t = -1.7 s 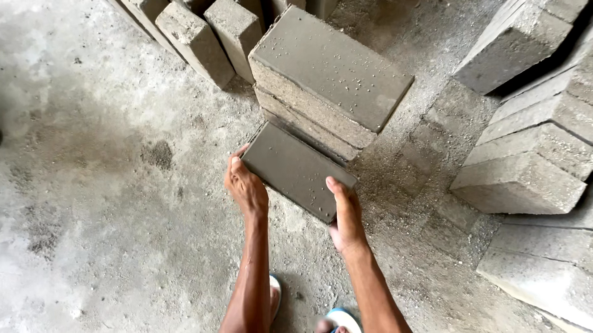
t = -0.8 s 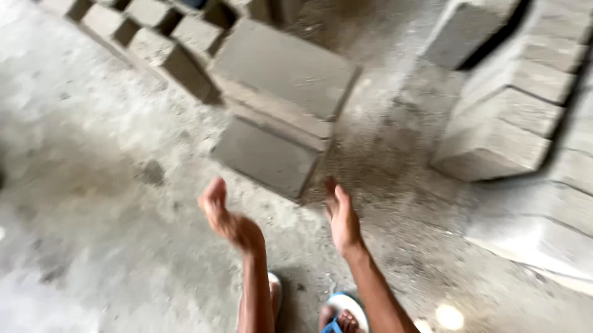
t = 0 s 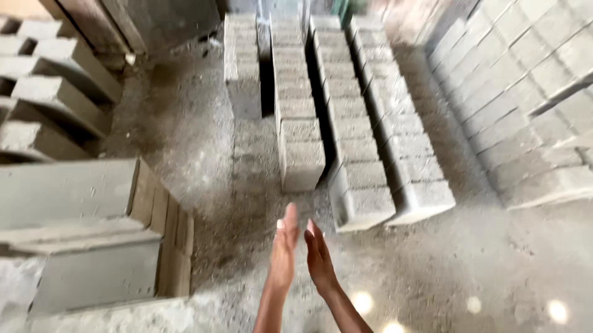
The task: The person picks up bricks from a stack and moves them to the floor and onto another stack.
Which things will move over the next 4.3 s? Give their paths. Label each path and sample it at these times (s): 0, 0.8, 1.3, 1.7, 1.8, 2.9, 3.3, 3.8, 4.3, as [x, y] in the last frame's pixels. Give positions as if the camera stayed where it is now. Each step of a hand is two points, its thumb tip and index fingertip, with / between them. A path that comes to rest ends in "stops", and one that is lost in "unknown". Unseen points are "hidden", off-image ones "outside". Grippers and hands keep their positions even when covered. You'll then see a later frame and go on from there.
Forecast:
grey concrete brick: [303, 164] [304, 168] [303, 205] [306, 250] [297, 258] [122, 259] [107, 257] [93, 265] [93, 265]
left hand: [281, 222]/[291, 203] [289, 169]/[282, 170] [284, 220]/[284, 221] [236, 230]/[246, 215] [226, 235]/[245, 220] outside/[41, 274] outside/[13, 270] [160, 318]/[170, 283] [352, 284]/[343, 251]
right hand: [307, 231]/[310, 218] [318, 171]/[322, 173] [313, 221]/[311, 229] [330, 269]/[330, 262] [334, 277]/[329, 260] [161, 220]/[158, 208] [157, 220]/[160, 216] [266, 243]/[254, 233] [347, 253]/[319, 244]

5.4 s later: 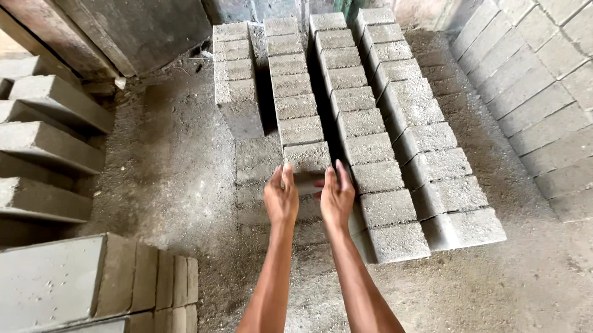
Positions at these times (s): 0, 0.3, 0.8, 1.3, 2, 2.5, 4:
grey concrete brick: [307, 162] [311, 172] [318, 218] [319, 277] outside outside outside
left hand: [285, 165]/[284, 168] [288, 178]/[288, 179] [300, 254]/[317, 273] [230, 286]/[247, 254] outside outside [319, 326]/[304, 275]
right hand: [332, 166]/[337, 160] [338, 178]/[336, 175] [324, 239]/[344, 241] [359, 301]/[363, 292] outside/[175, 299] outside/[129, 295] outside/[392, 324]

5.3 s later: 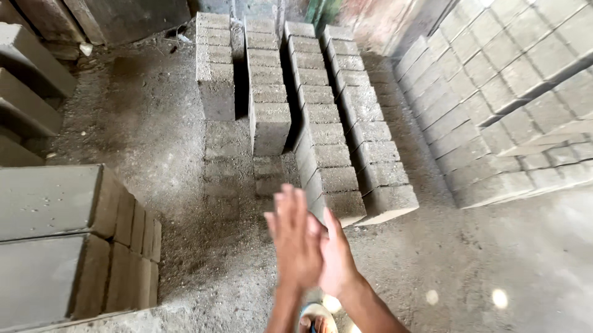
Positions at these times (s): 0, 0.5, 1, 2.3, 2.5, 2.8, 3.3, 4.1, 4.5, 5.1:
grey concrete brick: [343, 207] [343, 207] [334, 209] [331, 266] [296, 274] [204, 330] outside outside outside outside
left hand: [311, 225]/[297, 188] [308, 208]/[298, 205] [333, 203]/[314, 205] [270, 251]/[265, 249] [232, 265]/[241, 276] outside outside outside outside [275, 249]/[266, 234]
right hand: [328, 210]/[292, 205] [361, 222]/[364, 213] [358, 212]/[359, 203] [353, 285]/[347, 275] [325, 294]/[321, 285] [242, 332]/outside outside/[178, 332] [117, 320]/outside [131, 317]/[158, 332] [315, 239]/[319, 234]

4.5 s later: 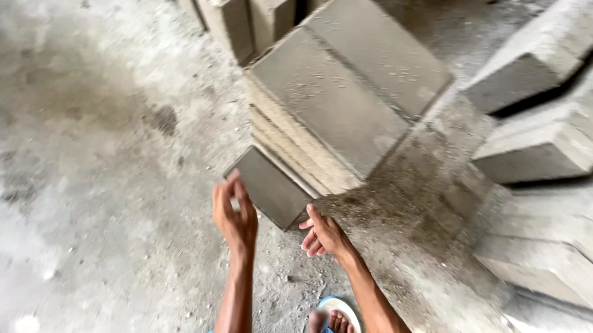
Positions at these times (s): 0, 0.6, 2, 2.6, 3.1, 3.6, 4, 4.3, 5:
grey concrete brick: [537, 265] [537, 265] [539, 278] [543, 297] [511, 312] [477, 326] [379, 277] [318, 234] [296, 214]
left hand: [237, 186]/[239, 175] [489, 297]/[476, 267] [580, 287]/[542, 261] [583, 306]/[545, 275] [522, 318]/outside [486, 263]/[471, 261] [339, 245]/[341, 240] [266, 211]/[276, 203] [266, 237]/[245, 224]
right hand: [310, 206]/[303, 229] [501, 315]/[494, 308] outside outside/[588, 323] outside outside [432, 287]/[410, 269] [374, 235]/[353, 223] [353, 239]/[348, 216]

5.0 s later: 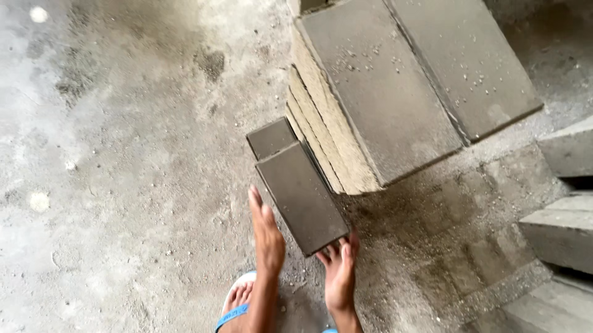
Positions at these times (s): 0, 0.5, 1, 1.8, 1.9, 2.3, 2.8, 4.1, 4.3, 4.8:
grey concrete brick: [302, 198] [297, 181] [285, 154] [282, 159] stops
grey concrete brick: [556, 313] [556, 313] [556, 313] [556, 313] [556, 313] [547, 324] outside [370, 302] [328, 244] [297, 183]
left hand: [262, 206]/[249, 187] [278, 191]/[256, 173] [268, 164]/[246, 148] [468, 318]/[462, 282] outside/[524, 314] outside/[574, 319] outside [333, 266]/[349, 249] [274, 210]/[287, 187] [278, 199]/[249, 173]
right hand: [349, 245]/[355, 222] [313, 231]/[303, 236] [300, 204]/[294, 218] outside outside outside outside outside [352, 289]/[343, 269] [341, 232]/[320, 198]

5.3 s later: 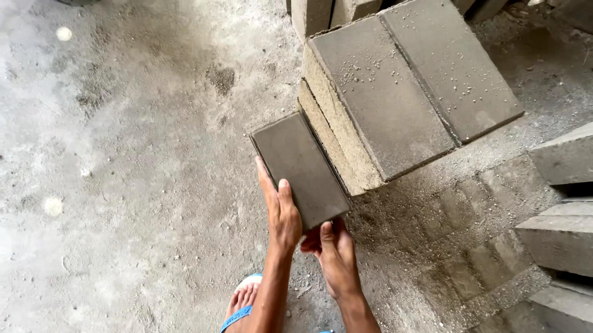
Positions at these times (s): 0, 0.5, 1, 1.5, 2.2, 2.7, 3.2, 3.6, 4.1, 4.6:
grey concrete brick: [565, 313] [565, 313] [565, 313] [565, 313] [573, 320] [568, 324] [502, 330] outside [356, 292] [317, 175]
left hand: [280, 183]/[257, 161] [277, 179]/[250, 156] outside/[537, 308] outside outside outside outside [501, 320]/[497, 305] [307, 280]/[327, 246] [307, 238]/[273, 203]
right hand: [325, 227]/[312, 228] [324, 221]/[320, 201] outside outside outside outside outside outside outside [350, 260]/[348, 214]

